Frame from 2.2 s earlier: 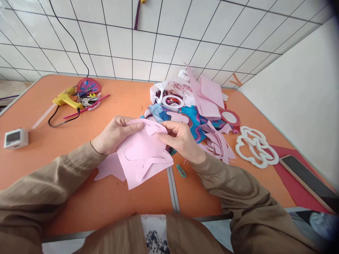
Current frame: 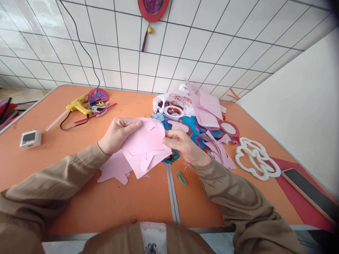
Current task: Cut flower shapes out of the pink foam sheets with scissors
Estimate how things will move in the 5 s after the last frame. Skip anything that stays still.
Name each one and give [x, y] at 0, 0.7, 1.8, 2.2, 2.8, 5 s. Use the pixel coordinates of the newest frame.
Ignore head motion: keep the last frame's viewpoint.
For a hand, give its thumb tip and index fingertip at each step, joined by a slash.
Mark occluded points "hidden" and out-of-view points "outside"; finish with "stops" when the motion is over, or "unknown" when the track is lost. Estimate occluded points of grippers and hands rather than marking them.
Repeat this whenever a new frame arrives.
pink foam sheet stacked with flower cutout: [146, 146] [142, 144] [143, 142] [143, 139] [144, 141] hidden
black-handled scissors: hidden hidden [175, 128] [170, 131] [171, 135] [171, 134]
left hand: [144, 123]/[141, 132] [142, 120]/[139, 129] [137, 116]/[134, 127] [134, 115]/[136, 122] [137, 117]/[134, 129] unknown

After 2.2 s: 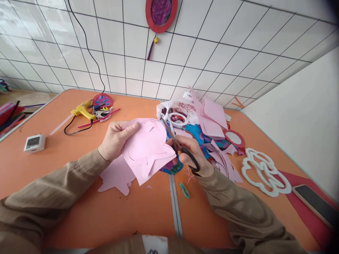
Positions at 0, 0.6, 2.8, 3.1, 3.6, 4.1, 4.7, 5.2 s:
pink foam sheet stacked with flower cutout: [147, 149] [148, 151] hidden [146, 152] [144, 152] [143, 152] [141, 153] [140, 154]
black-handled scissors: [176, 143] [176, 147] [177, 146] [177, 146] [178, 145] [179, 146] [179, 147] [179, 149]
left hand: [139, 124]/[140, 131] [142, 127]/[138, 139] unknown
right hand: [182, 159]/[167, 150] [175, 161]/[169, 154] [177, 162]/[171, 156] [178, 163]/[174, 156] [180, 165]/[180, 159] [180, 166]/[180, 159] [181, 169]/[182, 160] [181, 170]/[187, 163]

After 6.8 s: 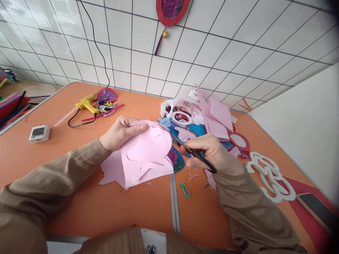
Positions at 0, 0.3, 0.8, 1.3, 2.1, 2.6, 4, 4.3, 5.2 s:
pink foam sheet stacked with flower cutout: [146, 152] [146, 152] [144, 151] [143, 151] [148, 153] [152, 155] [153, 157] stops
black-handled scissors: [184, 145] [183, 145] [187, 144] [183, 145] [173, 152] [181, 167] stops
left hand: [149, 126]/[144, 136] [148, 126]/[145, 135] [148, 126]/[147, 133] [149, 127]/[144, 135] [149, 128]/[142, 139] [154, 132]/[149, 142] [156, 136]/[148, 146] [156, 135]/[147, 146] [156, 135]/[152, 145]
right hand: [185, 165]/[187, 159] [185, 166]/[187, 160] [197, 168]/[185, 155] [177, 157]/[178, 149] [173, 159]/[170, 151] [183, 135]/[176, 131] [178, 137]/[183, 158] [170, 140]/[174, 154] [170, 140]/[177, 153]

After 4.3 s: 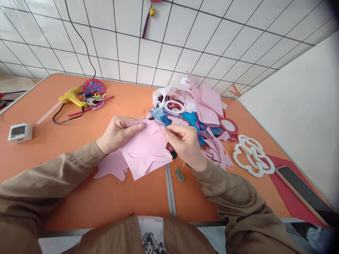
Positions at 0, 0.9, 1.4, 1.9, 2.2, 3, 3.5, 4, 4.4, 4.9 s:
pink foam sheet stacked with flower cutout: [146, 148] [147, 149] [147, 149] [147, 147] [151, 134] [155, 124] [147, 143] [145, 149] stops
left hand: [147, 125]/[139, 137] [147, 125]/[144, 135] [149, 127]/[143, 136] [148, 123]/[145, 132] [130, 104]/[143, 127] [152, 136]/[150, 139] [150, 132]/[148, 131] [151, 130]/[146, 133] stops
right hand: [161, 129]/[166, 143] [162, 129]/[169, 142] [160, 130]/[171, 142] [161, 128]/[168, 140] [167, 121]/[171, 132] [175, 115]/[179, 128] [165, 127]/[166, 138] [161, 132]/[161, 141] [159, 132]/[163, 143] [158, 132]/[167, 144]

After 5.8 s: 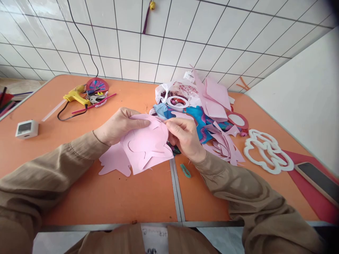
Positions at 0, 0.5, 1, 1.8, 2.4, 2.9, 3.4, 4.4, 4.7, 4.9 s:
pink foam sheet stacked with flower cutout: [146, 143] [147, 147] [147, 147] [145, 148] [144, 149] [144, 151] [144, 149] [152, 127] [152, 125] [153, 123]
left hand: [152, 124]/[150, 127] [155, 127]/[153, 129] [155, 129]/[156, 129] [154, 129]/[154, 130] [154, 131]/[154, 132] [154, 134]/[154, 135] [153, 132]/[155, 133] [149, 125]/[149, 128] [151, 126]/[149, 130] [151, 128]/[146, 133]
right hand: [165, 121]/[169, 137] [158, 126]/[160, 132] [160, 127]/[160, 132] [157, 128]/[158, 134] [156, 129]/[157, 137] [154, 133]/[162, 141] [155, 132]/[160, 139] [168, 117]/[172, 126] stops

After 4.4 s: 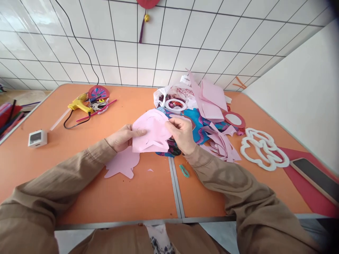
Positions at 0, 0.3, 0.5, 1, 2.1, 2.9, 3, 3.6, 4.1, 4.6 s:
pink foam sheet stacked with flower cutout: [151, 132] [152, 131] [152, 129] [152, 130] [150, 134] [149, 138] [148, 138] [147, 145] [145, 152] [145, 151]
left hand: [149, 131]/[149, 133] [150, 132]/[149, 135] [151, 133]/[146, 138] [146, 124]/[147, 132] [137, 114]/[144, 131] [143, 119]/[145, 130] [136, 113]/[145, 129] [149, 123]/[148, 132] [153, 131]/[142, 138] [152, 129]/[146, 138]
right hand: [166, 122]/[170, 130] [166, 122]/[169, 129] [167, 121]/[170, 128] [166, 122]/[170, 129] [164, 125]/[166, 131] [162, 127]/[166, 133] [161, 127]/[165, 134] [159, 132]/[163, 138] [157, 135]/[162, 142] [156, 134]/[162, 141]

